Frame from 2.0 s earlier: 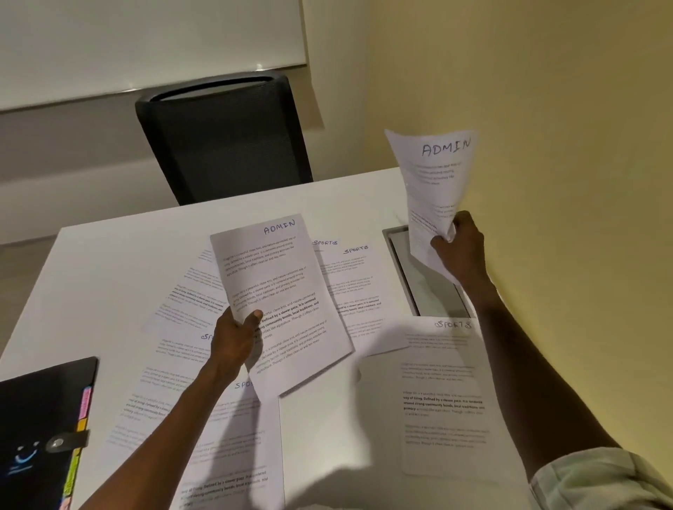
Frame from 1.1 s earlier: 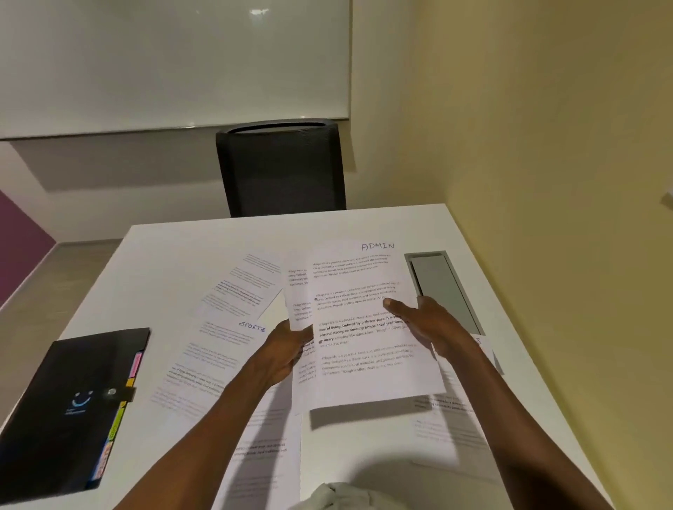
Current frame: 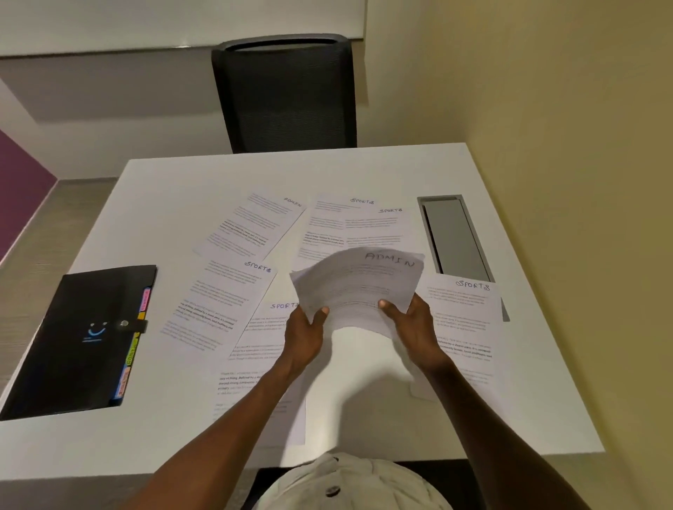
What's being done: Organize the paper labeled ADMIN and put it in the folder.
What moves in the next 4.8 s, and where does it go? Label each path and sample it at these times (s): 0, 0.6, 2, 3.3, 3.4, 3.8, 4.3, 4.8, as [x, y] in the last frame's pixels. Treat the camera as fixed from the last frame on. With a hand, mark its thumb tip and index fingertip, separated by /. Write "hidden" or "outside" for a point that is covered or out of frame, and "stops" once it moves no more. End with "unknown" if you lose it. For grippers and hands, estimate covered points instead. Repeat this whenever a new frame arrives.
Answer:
stack of ADMIN papers: [355, 292] [300, 274] [159, 238] [169, 264] [181, 277] [276, 279] [342, 299] [335, 304]
ADMIN sheet: [355, 292] [300, 274] [159, 238] hidden hidden hidden hidden hidden
ADMIN sheet: [250, 228] [250, 228] [246, 223] [215, 251] [230, 262] [271, 278] [339, 299] [334, 304]
left hand: [324, 308]/[319, 302] [276, 283]/[276, 288] [144, 246]/[145, 242] [188, 267]/[199, 260] [202, 275]/[212, 272] [239, 271]/[250, 274] [299, 305]/[300, 295] [306, 298]/[309, 293]
right hand: [382, 302]/[388, 286] [335, 297]/[338, 280] [250, 242]/[278, 241] [244, 251]/[253, 245] [253, 260]/[265, 251] [308, 289]/[312, 276] [359, 309]/[371, 292] [364, 309]/[371, 293]

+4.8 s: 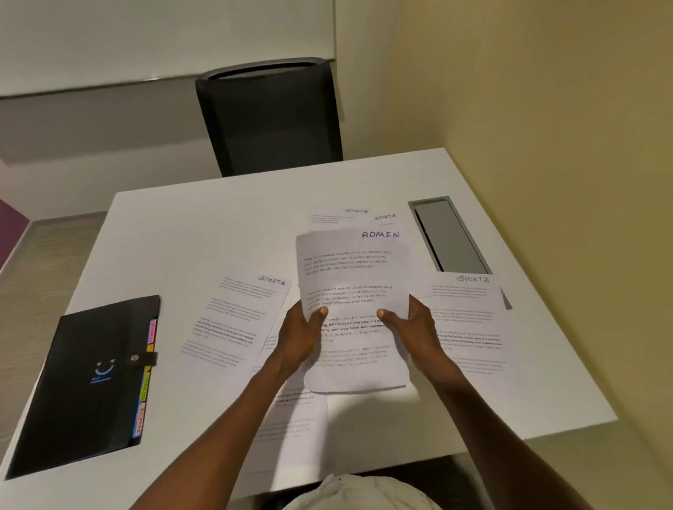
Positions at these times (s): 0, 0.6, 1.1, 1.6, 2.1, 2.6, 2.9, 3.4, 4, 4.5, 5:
stack of ADMIN papers: [352, 310] [364, 296] [367, 306] [283, 302] [220, 326] [214, 339] [214, 339] [208, 327] [140, 301] [7, 317] outside
ADMIN sheet: [352, 310] [364, 296] [367, 306] [283, 302] [220, 326] [214, 339] [214, 339] [208, 327] [140, 301] [7, 317] outside
black expanding folder with colored tabs: [89, 379] [89, 379] [89, 379] [89, 379] [89, 379] [93, 379] [97, 379] [87, 381] [61, 370] [45, 372] [44, 364]
left hand: [324, 308]/[324, 303] [340, 308]/[330, 295] [334, 322]/[332, 314] [259, 320]/[261, 309] [104, 374]/[112, 376] [152, 372]/[114, 362] [150, 371]/[125, 365] [142, 362]/[118, 339] [56, 348]/[23, 320] [20, 345]/outside outside
right hand: [381, 312]/[386, 296] [391, 306]/[398, 290] [394, 327]/[398, 311] [313, 307]/[323, 285] [247, 327]/[260, 312] [238, 345]/[254, 330] [237, 344]/[252, 329] [232, 331]/[245, 320] [174, 305]/[187, 294] [63, 305]/[62, 301] [18, 329]/[27, 317]

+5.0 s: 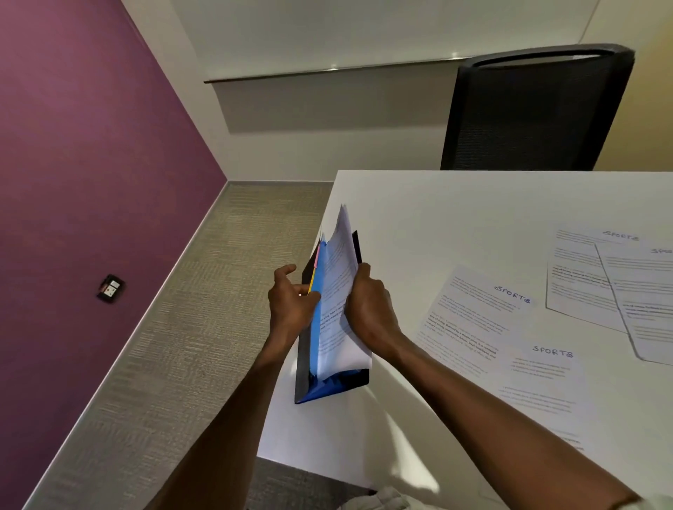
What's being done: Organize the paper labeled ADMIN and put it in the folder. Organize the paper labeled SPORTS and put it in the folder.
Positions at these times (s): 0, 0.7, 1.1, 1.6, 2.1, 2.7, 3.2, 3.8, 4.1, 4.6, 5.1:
stack of ADMIN papers: [336, 300] [330, 316] [346, 325] [346, 325] hidden hidden hidden hidden hidden hidden hidden
ADMIN sheet: [336, 300] [330, 316] [346, 325] [346, 325] hidden hidden hidden hidden hidden hidden hidden
black expanding folder with colored tabs: [329, 321] [332, 326] [340, 328] [344, 331] [336, 335] [331, 344] stops
SPORTS sheet: [473, 324] [473, 324] [473, 324] [473, 324] [473, 324] [473, 324] [473, 324] [478, 333] [488, 347] [491, 349] [464, 301]
SPORTS sheet: [542, 405] [542, 405] [542, 405] [542, 405] [542, 405] [542, 405] [542, 405] [593, 420] [624, 418] [627, 419] outside
left hand: [316, 293]/[293, 268] [315, 302]/[295, 275] [333, 302]/[315, 275] [343, 306]/[328, 276] [372, 331]/[364, 303] [360, 348]/[355, 339] [418, 344]/[422, 333] [466, 405]/[453, 367] [464, 397]/[451, 376] [470, 381]/[427, 352] [426, 341]/[416, 328]
right hand: [348, 289]/[353, 280] [337, 327]/[339, 313] [369, 315]/[375, 306] [383, 324]/[385, 307] [394, 330]/[395, 321] [403, 346]/[406, 332] [541, 401]/[546, 390] [569, 438]/[565, 395] [591, 414]/[618, 395] [586, 429]/[639, 420] [655, 388]/[666, 398]

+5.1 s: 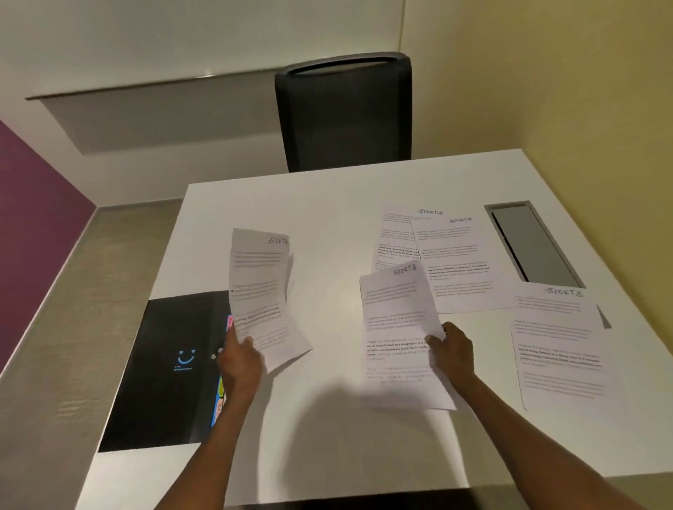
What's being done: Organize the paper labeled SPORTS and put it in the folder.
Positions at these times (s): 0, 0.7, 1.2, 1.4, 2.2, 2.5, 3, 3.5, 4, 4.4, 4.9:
SPORTS sheet: [263, 299] [396, 320] [378, 271] [372, 299] [383, 276] [426, 287] [458, 295] [456, 298] [460, 290] [462, 307] hidden
SPORTS sheet: [404, 336] [401, 313] [381, 270] [370, 298] [390, 270] [451, 284] [485, 296] [480, 299] [490, 291] hidden hidden
SPORTS sheet: [563, 347] [563, 347] [563, 347] [563, 347] [563, 347] [563, 347] [552, 350] [554, 341] [546, 257] [478, 294] [464, 290]
left hand: [247, 344]/[241, 332] [363, 329]/[370, 325] [333, 282]/[334, 277] [336, 300]/[331, 288] [358, 284]/[362, 276] [395, 295]/[399, 283] [419, 302]/[420, 290] [415, 303]/[414, 289] [424, 293]/[425, 277] [469, 306]/[468, 292] [444, 272]/[457, 283]
right hand: [428, 337]/[437, 343] [411, 305]/[416, 289] [408, 279]/[413, 262] [393, 300]/[401, 284] [420, 303]/[420, 291] [467, 305]/[472, 309] [573, 363]/[623, 370] [606, 362]/[613, 363] [595, 274]/[605, 274] [542, 283]/[545, 276] [516, 283]/[513, 268]

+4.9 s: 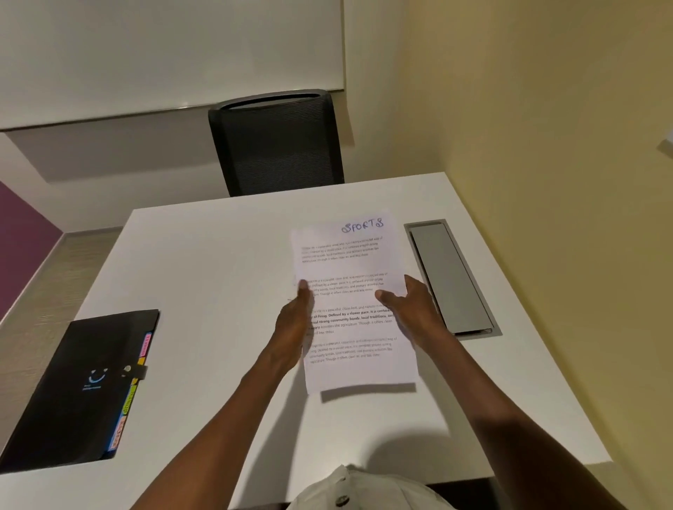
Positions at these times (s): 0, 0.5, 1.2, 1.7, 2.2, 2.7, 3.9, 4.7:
SPORTS sheet: [352, 303] [340, 312] [322, 312] [284, 305] [273, 289] [272, 305] [268, 304] hidden
SPORTS sheet: [372, 274] [372, 274] [372, 274] [372, 276] [369, 316] [370, 327] [339, 302] [320, 277]
left hand: [308, 285]/[327, 295] [305, 319]/[302, 310] [290, 314]/[297, 310] [270, 305]/[274, 303] [261, 293]/[264, 288] [258, 309]/[259, 304] [298, 306]/[302, 298] [273, 280]/[279, 270]
right hand: [376, 293]/[379, 280] [363, 310]/[368, 295] [366, 334]/[366, 329] [353, 307]/[360, 314] [382, 333]/[394, 343] [387, 358]/[421, 333] [367, 294]/[382, 293] [345, 275]/[348, 264]

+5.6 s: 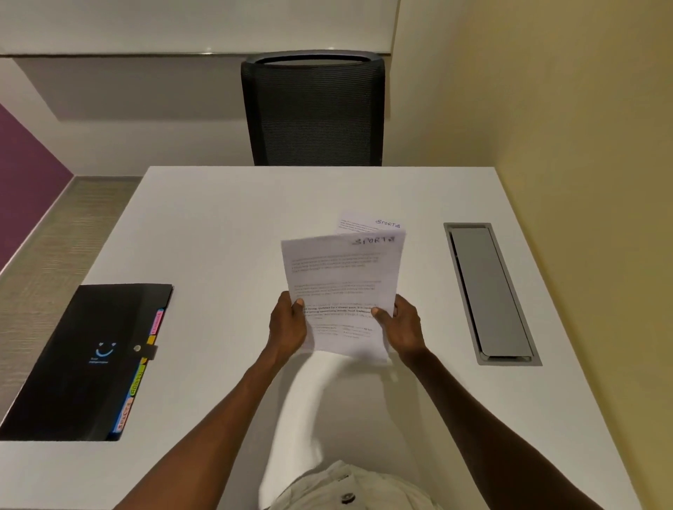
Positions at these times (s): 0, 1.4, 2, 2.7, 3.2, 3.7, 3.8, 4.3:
SPORTS sheet: [343, 294] [296, 305] [292, 344] [271, 323] [289, 333] hidden hidden hidden
SPORTS sheet: [368, 223] [381, 342] [387, 353] [382, 318] [385, 355] [378, 329] [375, 311] [386, 349]
left hand: [296, 299]/[300, 299] [273, 305]/[275, 296] [265, 343]/[269, 333] [268, 329]/[265, 320] [313, 339]/[321, 324] [330, 294]/[333, 291] [335, 292]/[329, 279] [352, 323]/[338, 307]
right hand: [376, 309]/[376, 297] [418, 354]/[423, 361] [400, 369]/[423, 344] [393, 327]/[402, 314] [392, 306]/[414, 304] [391, 299]/[394, 291] [396, 288]/[399, 280] [394, 316]/[398, 302]

